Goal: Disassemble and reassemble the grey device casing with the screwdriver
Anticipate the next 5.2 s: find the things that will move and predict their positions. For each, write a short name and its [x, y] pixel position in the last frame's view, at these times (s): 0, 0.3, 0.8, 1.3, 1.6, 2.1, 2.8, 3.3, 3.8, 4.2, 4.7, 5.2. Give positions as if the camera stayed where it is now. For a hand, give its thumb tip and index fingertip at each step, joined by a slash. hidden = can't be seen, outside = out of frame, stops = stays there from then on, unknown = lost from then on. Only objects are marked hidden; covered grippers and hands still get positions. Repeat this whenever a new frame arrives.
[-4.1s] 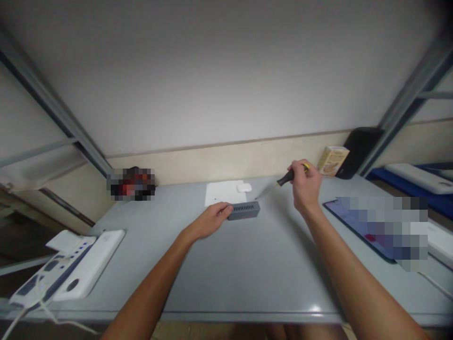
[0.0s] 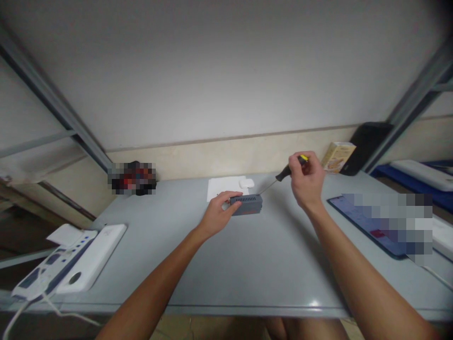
black and yellow screwdriver: [284, 173] [278, 173] [270, 169] [269, 169] [281, 171] [244, 186] [245, 186] [245, 185] [245, 185] [263, 171] [259, 180] [248, 175]
left hand: [239, 202]/[242, 195] [239, 203]/[245, 197] [246, 204]/[252, 193] [250, 208]/[259, 199] [251, 210]/[260, 201] [211, 184]/[219, 178] [218, 191]/[220, 191] [219, 193]/[218, 193] [220, 193]/[221, 194] [217, 184]/[226, 182] [233, 202]/[237, 203] [234, 203]/[235, 203]
right hand: [290, 155]/[292, 160] [282, 159]/[281, 160] [278, 163]/[270, 150] [272, 164]/[270, 153] [285, 157]/[286, 164] [247, 182]/[248, 183] [249, 180]/[249, 182] [250, 179]/[250, 180] [250, 180]/[250, 180] [271, 162]/[270, 161] [264, 169]/[264, 169] [251, 172]/[243, 153]

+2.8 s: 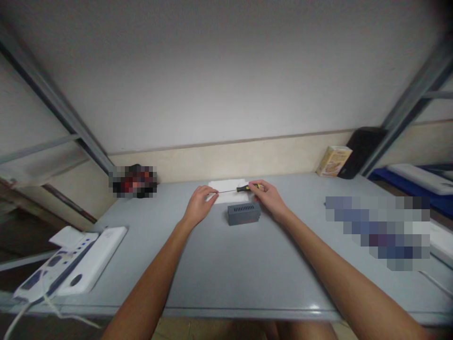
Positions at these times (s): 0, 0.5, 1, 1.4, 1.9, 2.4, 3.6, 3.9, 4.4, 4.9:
black and yellow screwdriver: [243, 189] [244, 188] [244, 189] [261, 175] [257, 184] [246, 179] [278, 180] [281, 180] [279, 182] [275, 184]
left hand: [218, 195]/[219, 194] [219, 196]/[217, 196] [219, 196]/[220, 197] [216, 187]/[225, 185] [232, 206]/[236, 206] [233, 207]/[234, 207] [205, 183]/[206, 185] [231, 203]/[232, 197] [237, 216]/[234, 207] [238, 209]/[235, 208]
right hand: [248, 183]/[248, 185] [249, 183]/[249, 184] [248, 183]/[249, 183] [269, 167]/[268, 165] [262, 173]/[262, 173] [249, 176]/[241, 158] [283, 170]/[283, 172] [284, 169]/[284, 173] [281, 170]/[282, 177] [278, 172]/[278, 178]

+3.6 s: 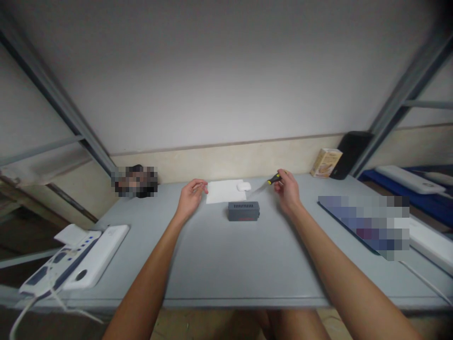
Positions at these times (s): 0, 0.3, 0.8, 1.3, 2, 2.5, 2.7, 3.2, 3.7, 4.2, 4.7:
black and yellow screwdriver: [274, 179] [276, 180] [275, 182] [271, 183] [277, 174] [301, 224] [296, 226] [294, 226] [294, 227] [294, 227] [290, 227]
left hand: [205, 183]/[207, 185] [230, 200]/[231, 196] [236, 213]/[233, 205] [236, 207]/[234, 206] [238, 210]/[239, 206] [236, 232]/[247, 210] [236, 232]/[247, 208] [235, 232]/[248, 210] [248, 236]/[258, 219] [253, 236]/[259, 225] [254, 229]/[255, 227]
right hand: [278, 170]/[279, 173] [279, 169]/[280, 173] [276, 170]/[278, 177] [274, 172]/[274, 178] [281, 167]/[281, 175] [307, 211]/[303, 219] [299, 216]/[296, 224] [296, 217]/[293, 224] [298, 216]/[295, 224] [297, 217]/[294, 224] [297, 218]/[290, 222]

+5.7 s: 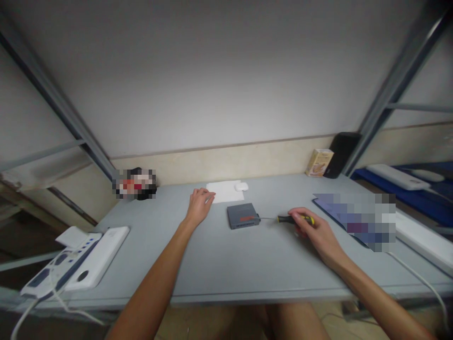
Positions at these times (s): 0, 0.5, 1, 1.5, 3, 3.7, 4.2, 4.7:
black and yellow screwdriver: [286, 219] [273, 228] [268, 231] [270, 229] [280, 217] [275, 221] stops
grey device: [243, 216] [244, 216] [246, 217] [246, 217] [246, 217] [227, 224] stops
left hand: [213, 197]/[216, 195] [234, 210]/[239, 208] [236, 211]/[242, 209] [237, 213]/[243, 212] [236, 211]/[238, 204] [229, 205]/[234, 204] [230, 205]/[236, 207] [230, 205]/[237, 208]
right hand: [293, 215]/[288, 213] [278, 231]/[273, 225] [272, 239]/[266, 227] [276, 234]/[270, 225] [287, 217]/[283, 212] [281, 222]/[275, 216] [277, 226]/[272, 219] [277, 225]/[272, 218]

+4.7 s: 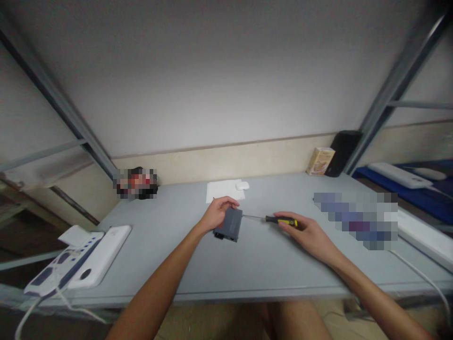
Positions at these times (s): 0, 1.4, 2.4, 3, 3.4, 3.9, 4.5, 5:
black and yellow screwdriver: [273, 219] [275, 218] [275, 220] [272, 233] [273, 231] [273, 232] [278, 222] [276, 217]
left hand: [231, 204]/[238, 206] [241, 215]/[245, 211] [219, 193]/[223, 194] [241, 217]/[245, 212] [241, 216]/[244, 212] [241, 215]/[244, 211] [240, 211]/[241, 208] [244, 215]/[247, 212]
right hand: [278, 223]/[273, 216] [281, 223]/[275, 215] [281, 224]/[274, 217] [279, 237]/[271, 230] [280, 235]/[272, 228] [279, 235]/[271, 229] [285, 223]/[278, 218] [282, 221]/[276, 215]

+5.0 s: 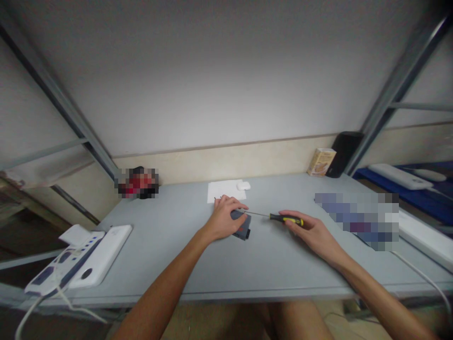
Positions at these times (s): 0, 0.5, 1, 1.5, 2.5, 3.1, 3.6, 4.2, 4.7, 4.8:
black and yellow screwdriver: [277, 217] [277, 212] [257, 187] [266, 202] [286, 191] [253, 185] stops
grey device: [239, 225] [234, 223] [234, 223] [242, 216] stops
left hand: [246, 215]/[248, 212] [213, 191]/[214, 191] [216, 190]/[220, 191] [244, 228]/[245, 205] [229, 223]/[243, 204] [251, 224]/[248, 206] [251, 224]/[248, 207] [251, 224]/[248, 206] [250, 224]/[247, 213] [250, 224]/[246, 215]
right hand: [284, 221]/[278, 215] [284, 213]/[279, 208] [263, 176]/[257, 182] [257, 187]/[261, 198] [275, 192]/[279, 194] [251, 172]/[252, 173] [255, 175]/[255, 177] [255, 175]/[249, 177] stops

